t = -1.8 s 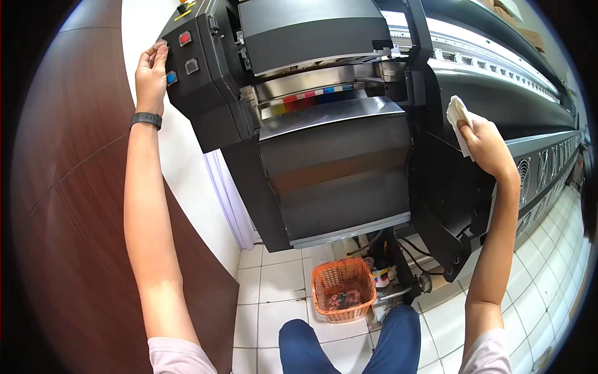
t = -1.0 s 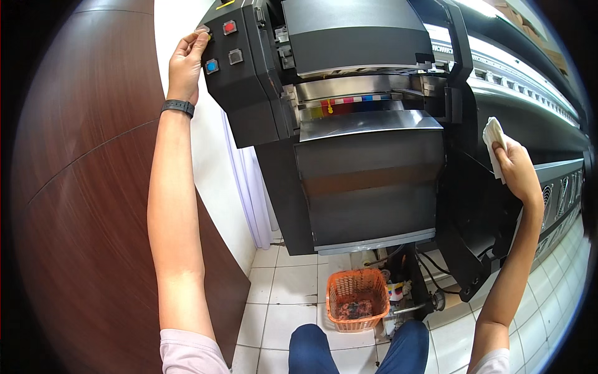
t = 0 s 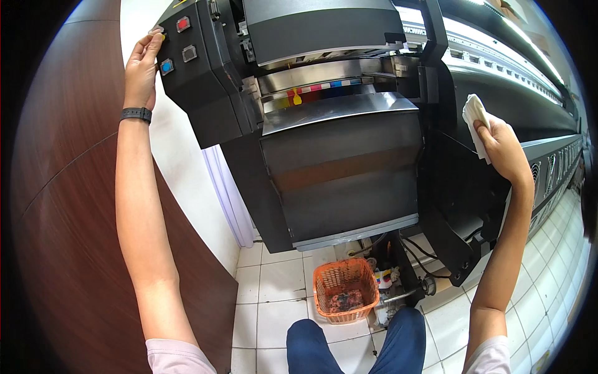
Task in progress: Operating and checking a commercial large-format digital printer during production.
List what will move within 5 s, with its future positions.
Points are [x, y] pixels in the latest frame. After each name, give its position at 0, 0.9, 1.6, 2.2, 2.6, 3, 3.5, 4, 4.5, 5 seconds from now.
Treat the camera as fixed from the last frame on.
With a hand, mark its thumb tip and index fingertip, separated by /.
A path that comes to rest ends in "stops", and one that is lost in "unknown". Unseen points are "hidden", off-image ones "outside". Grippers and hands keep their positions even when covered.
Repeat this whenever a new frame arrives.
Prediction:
left hand: [157, 36]/[161, 32] [157, 34]/[164, 32] [171, 68]/[163, 31] [170, 59]/[161, 32] [170, 60]/[161, 32] [170, 60]/[162, 33] [169, 60]/[161, 33] [168, 60]/[161, 34] [168, 60]/[161, 33] [158, 57]/[160, 32]

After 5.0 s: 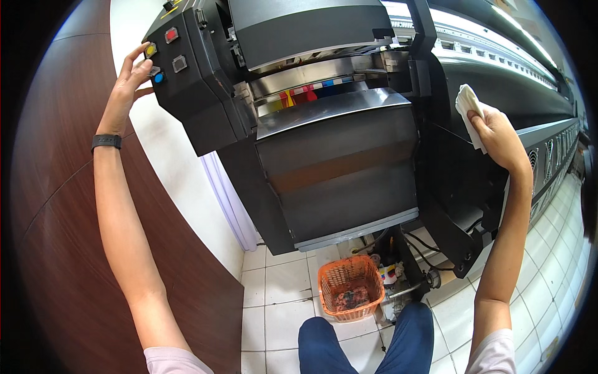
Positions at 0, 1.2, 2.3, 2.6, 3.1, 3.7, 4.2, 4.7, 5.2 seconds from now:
folded white tissue: [468, 109] [467, 109] [471, 137] [471, 148] [169, 52] [169, 14] [275, 107] [264, 88] [266, 78]
left hand: [147, 68]/[148, 43] [151, 70]/[148, 43] [138, 67]/[141, 64] [150, 84]/[148, 86] [195, 26]/[201, 38] [172, 9]/[172, 13] [196, 35]/[205, 31] [184, 33]/[185, 32] [178, 33]/[180, 31]
right hand: [471, 111]/[473, 121] [470, 111]/[473, 122] [477, 146]/[475, 140] [474, 156]/[468, 149] [163, 61]/[181, 81] [170, 15]/[168, 37] [279, 106]/[284, 111] [264, 92]/[267, 98] [269, 81]/[266, 81]

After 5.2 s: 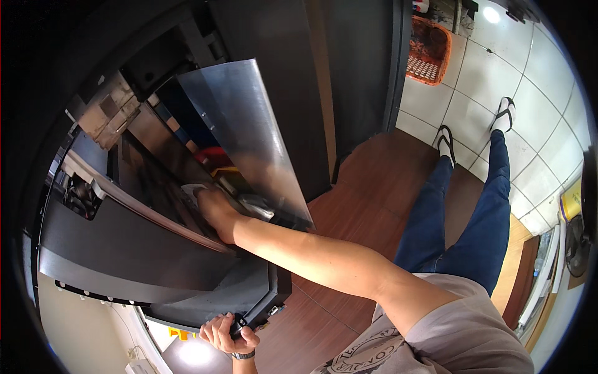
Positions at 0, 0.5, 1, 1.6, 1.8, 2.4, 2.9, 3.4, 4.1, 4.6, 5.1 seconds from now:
folded white tissue: [192, 193] [190, 192] [204, 214] [188, 181] [176, 177] [175, 185] [185, 201] [216, 232] hidden hidden hidden
right hand: [199, 193]/[192, 185] [194, 194]/[180, 187] [212, 218]/[193, 207] [193, 188]/[186, 172] [180, 181]/[174, 167] [179, 191]/[166, 177] [200, 214]/[176, 192] [232, 239]/[207, 220] unknown

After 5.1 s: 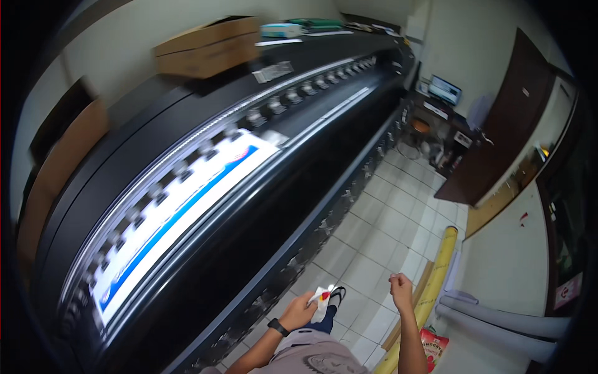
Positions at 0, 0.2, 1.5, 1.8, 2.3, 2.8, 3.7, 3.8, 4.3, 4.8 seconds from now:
folded white tissue: [322, 300] [368, 228] [427, 98] [409, 120] [404, 134] [402, 137] [417, 155] [419, 158] [411, 171] [412, 218]
black computer mouse: hidden hidden [454, 113] [454, 113] [455, 116] [455, 118] [432, 90] [429, 87] hidden hidden
left hand: [315, 302]/[315, 300] [372, 228]/[374, 225] [424, 97]/[425, 98] [406, 117]/[405, 117] [402, 130]/[400, 132] [400, 134]/[399, 136] [415, 154]/[413, 158] [417, 156]/[414, 160] [416, 172]/[414, 176] [434, 193]/[438, 199]
right hand: [394, 278]/[388, 288] [398, 320]/[398, 319] [445, 130]/[446, 131] [452, 118]/[456, 116] [450, 120]/[455, 116] [450, 122]/[454, 119] [437, 96]/[440, 94] [426, 92]/[428, 89] [394, 108]/[395, 110] [376, 144]/[375, 143]

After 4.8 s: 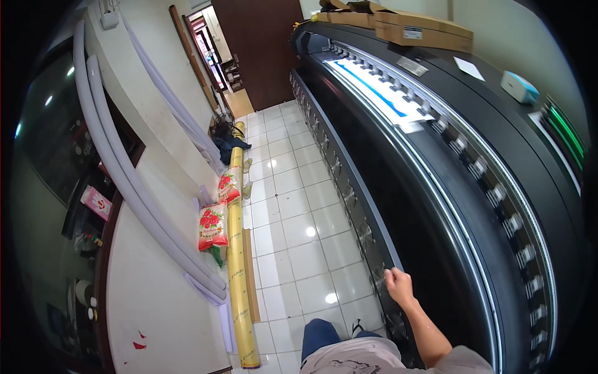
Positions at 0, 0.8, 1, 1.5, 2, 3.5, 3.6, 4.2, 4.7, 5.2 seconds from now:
folded white tissue: [290, 289] [245, 193] [253, 177] [268, 174] [290, 142] [277, 148] stops
left hand: [286, 372]/[278, 373] [243, 191]/[244, 192] [251, 176]/[251, 176] [266, 169]/[267, 171] [288, 139]/[289, 141] [277, 144]/[275, 145] stops
right hand: [387, 271]/[392, 279] [367, 193]/[373, 199] [370, 194]/[370, 203] [373, 197]/[372, 204] [373, 192]/[370, 206] [370, 182]/[363, 192] [370, 182]/[363, 192] [369, 180]/[363, 189] [370, 183]/[364, 193] [372, 182]/[367, 192]

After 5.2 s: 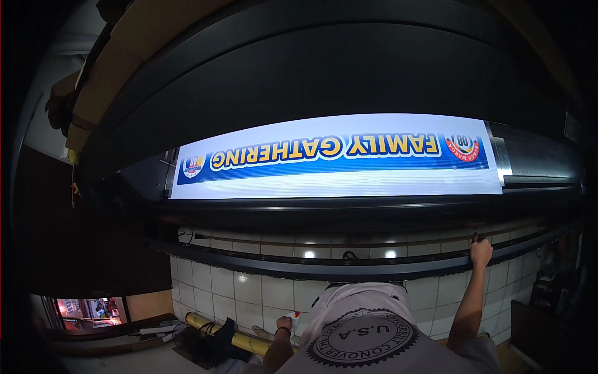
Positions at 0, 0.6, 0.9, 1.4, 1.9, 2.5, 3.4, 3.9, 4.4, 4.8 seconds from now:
folded white tissue: [294, 318] [294, 318] [293, 317] [297, 318] [299, 319] [307, 321] [345, 326] [344, 313] [340, 314] [339, 309]
left hand: [288, 317]/[290, 318] [288, 317]/[289, 316] [287, 316]/[289, 316] [291, 318]/[292, 317] [292, 318]/[293, 317] [301, 322]/[300, 322] [339, 327]/[337, 326] [339, 314]/[337, 313] [336, 313]/[332, 313] [335, 308]/[332, 309]
right hand: [477, 234]/[478, 243] [477, 234]/[478, 244] [477, 234]/[478, 243] [476, 234]/[480, 244] [477, 234]/[480, 243] [483, 232]/[484, 236] [492, 272]/[486, 276] [469, 293]/[467, 298] [463, 287]/[461, 291] [461, 291]/[459, 294]

